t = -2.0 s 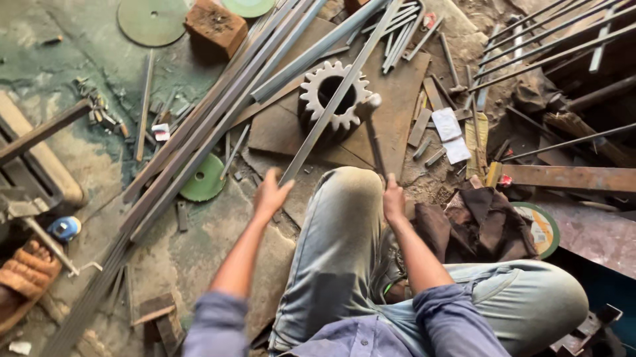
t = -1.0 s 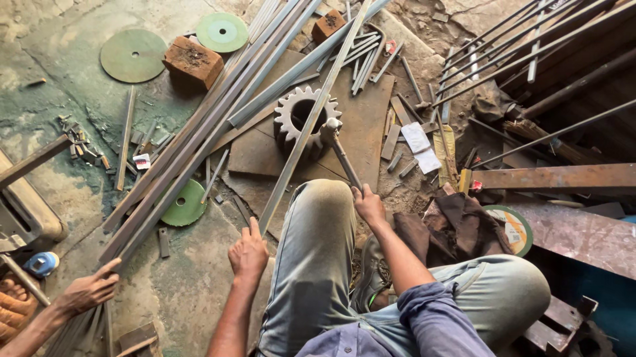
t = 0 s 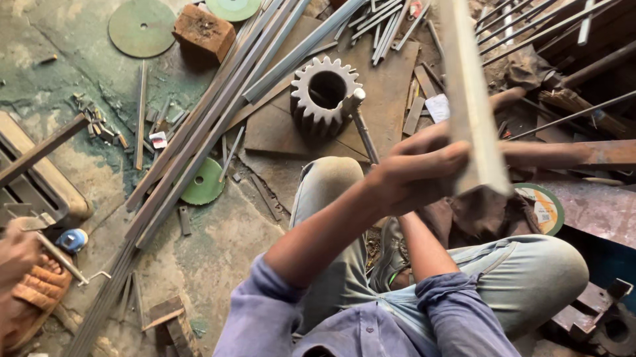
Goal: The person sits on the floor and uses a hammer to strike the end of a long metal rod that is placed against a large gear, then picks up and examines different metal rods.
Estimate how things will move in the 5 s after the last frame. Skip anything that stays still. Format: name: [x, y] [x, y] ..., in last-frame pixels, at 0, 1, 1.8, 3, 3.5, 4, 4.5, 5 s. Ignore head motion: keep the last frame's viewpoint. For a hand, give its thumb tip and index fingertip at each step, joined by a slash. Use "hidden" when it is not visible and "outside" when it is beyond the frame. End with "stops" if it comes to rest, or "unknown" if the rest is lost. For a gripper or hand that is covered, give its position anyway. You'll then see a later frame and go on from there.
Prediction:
long gray angle-iron bar: [469, 94] [312, 97] [321, 88] [291, 133] [274, 162] [299, 123] [296, 133] [274, 168]
hammer with steel head: [363, 127] [365, 130] hidden [351, 93] [443, 104] [392, 91] [354, 82] outside
left hand: [452, 149]/[483, 133] [281, 193]/[264, 185] [302, 146]/[288, 140] [255, 212]/[244, 204] [236, 243]/[224, 236] [299, 134]/[289, 135] [296, 143]/[286, 146] [245, 225]/[237, 224]
right hand: [379, 171]/[382, 173] [378, 157]/[373, 178] [478, 78]/[466, 79] [350, 129]/[358, 136] [396, 144]/[402, 149] [477, 110]/[477, 117] [359, 123]/[363, 130] [468, 19]/[458, 35]

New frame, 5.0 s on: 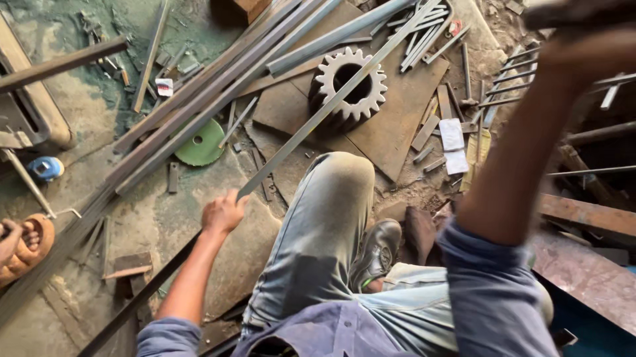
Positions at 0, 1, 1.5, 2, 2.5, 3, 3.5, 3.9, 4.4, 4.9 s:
long gray angle-iron bar: [290, 146] [373, 65] [358, 81] [402, 108] [589, 189] [526, 163] [352, 84] [322, 107] [309, 111] [296, 129]
hammer with steel head: [586, 12] [378, 127] [380, 127] [386, 131] [384, 123] [382, 125] [380, 119] [397, 112] [557, 64] [459, 49]
left hand: [248, 195]/[239, 193] [310, 141]/[314, 106] [273, 179]/[273, 153] [365, 154]/[374, 158] [556, 178]/[588, 154] [494, 156]/[518, 153] [299, 158]/[295, 126] [291, 141]/[289, 132] [256, 149]/[256, 149] [228, 185]/[229, 178]
right hand: [532, 52]/[514, 66] [384, 151]/[387, 169] [385, 151]/[384, 173] [389, 150]/[388, 175] [392, 154]/[391, 177] [390, 154]/[388, 176] [383, 146]/[371, 166] [401, 152]/[388, 171] [526, 84]/[510, 63] [451, 74]/[438, 75]

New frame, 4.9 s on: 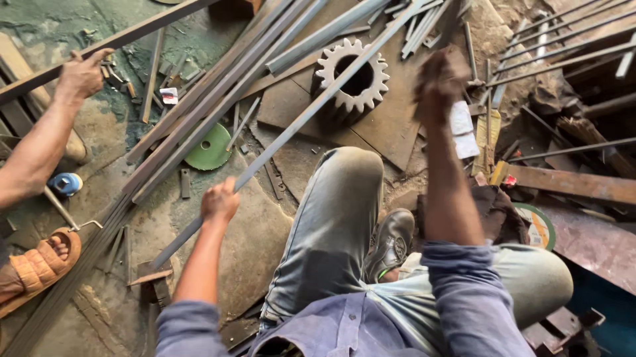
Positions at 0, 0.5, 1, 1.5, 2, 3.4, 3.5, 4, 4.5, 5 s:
long gray angle-iron bar: [293, 129] [288, 130] [341, 87] [357, 75] [364, 62] [435, 77] [474, 95] [606, 118] [594, 117] [616, 110]
hammer with steel head: [447, 30] [388, 70] [370, 112] [378, 122] [381, 115] [380, 109] [387, 113] [382, 119] stops
left hand: [231, 191]/[232, 184] [214, 213]/[212, 210] [290, 166]/[282, 159] [299, 170]/[293, 157] [288, 174]/[271, 171] [390, 150]/[410, 138] [434, 163]/[462, 138] [574, 183]/[625, 128] [569, 171]/[596, 135] [589, 142]/[623, 135]
right hand: [441, 57]/[429, 59] [383, 106]/[390, 112] [377, 145]/[387, 152] [383, 147]/[386, 159] [384, 144]/[384, 161] [382, 143]/[375, 153] [403, 142]/[407, 146] [386, 151]/[385, 159] [377, 147]/[376, 157] [382, 147]/[378, 161]

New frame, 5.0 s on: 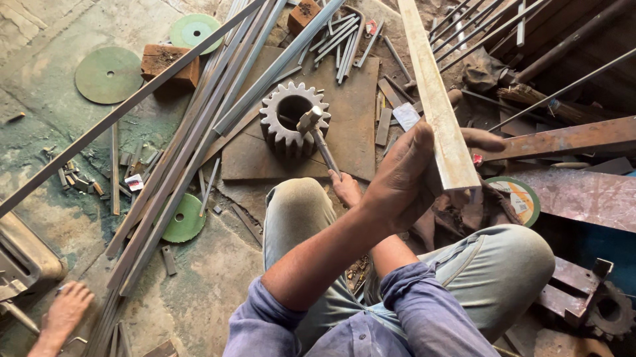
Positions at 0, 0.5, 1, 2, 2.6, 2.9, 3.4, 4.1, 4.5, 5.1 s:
long gray angle-iron bar: [435, 97] [452, 99] [400, 91] [266, 131] [264, 145] [240, 186] [222, 211] [209, 239] [211, 232] [261, 143]
hammer with steel head: [322, 145] [320, 143] [323, 143] [313, 140] [309, 139] [309, 132] [398, 6] [387, 10] [301, 98] [317, 149]
left hand: [419, 131]/[459, 111] [438, 127]/[476, 87] [373, 123]/[410, 107] [230, 244]/[217, 234] [265, 160]/[253, 164] [242, 200]/[230, 203] [224, 224]/[212, 226] [193, 286]/[177, 290] [185, 314]/[167, 317] [253, 190]/[240, 161]
right hand: [331, 170]/[335, 183] [331, 171]/[335, 183] [334, 170]/[335, 184] [326, 163]/[331, 180] [319, 169]/[325, 181] [329, 154]/[326, 175] [377, 49]/[369, 36] [370, 32]/[361, 35] [319, 129]/[324, 132] [333, 182]/[342, 180]

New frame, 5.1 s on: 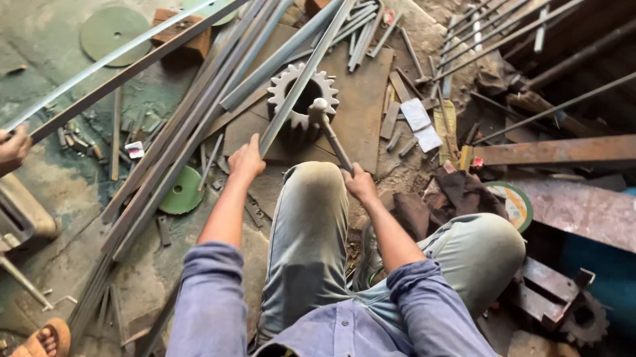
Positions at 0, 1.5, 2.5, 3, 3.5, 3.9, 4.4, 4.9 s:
long gray angle-iron bar: [278, 121] [521, 82] [367, 97] [282, 120] [281, 120] [307, 98] [316, 94] [318, 63]
hammer with steel head: [332, 137] [335, 138] [331, 108] [456, 63] [318, 106] [470, 29] [357, 92] [341, 139]
left hand: [262, 166]/[254, 135] [490, 119]/[520, 124] [358, 107]/[367, 123] [236, 219]/[221, 216] [228, 209]/[224, 198] [269, 162]/[267, 161] [289, 157]/[279, 155] [297, 142]/[285, 151]
right hand: [342, 171]/[351, 171] [342, 170]/[348, 169] [355, 162]/[345, 163] [433, 101]/[423, 92] [342, 120]/[340, 123] [463, 34]/[456, 33] [357, 135]/[357, 146] [349, 172]/[354, 180]

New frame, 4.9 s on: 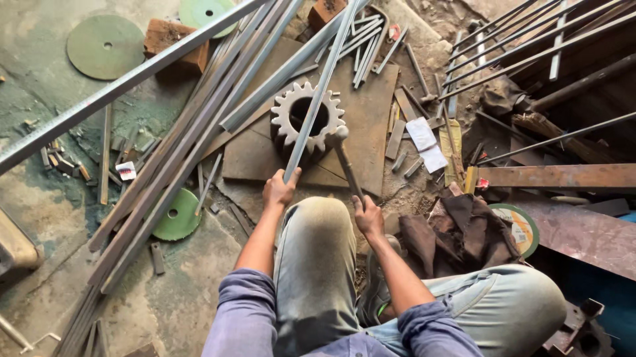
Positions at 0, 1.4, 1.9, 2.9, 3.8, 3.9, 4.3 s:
long gray angle-iron bar: [321, 89] [337, 82] [286, 153] [282, 158] [274, 189] [270, 191] [269, 208]
hammer with steel head: [345, 164] [346, 167] [341, 161] [341, 161] [349, 107] [357, 104] [337, 133]
left hand: [300, 170]/[288, 178] [296, 173]/[285, 162] [229, 305]/[217, 285] [291, 154]/[279, 164] [281, 185]/[271, 196] [276, 191]/[267, 203] [270, 208]/[261, 224]
right hand: [354, 198]/[359, 204] [354, 198]/[357, 205] [353, 195]/[357, 201] [357, 196]/[356, 215] [361, 162]/[355, 174] [364, 158]/[355, 168] [349, 173]/[352, 184]

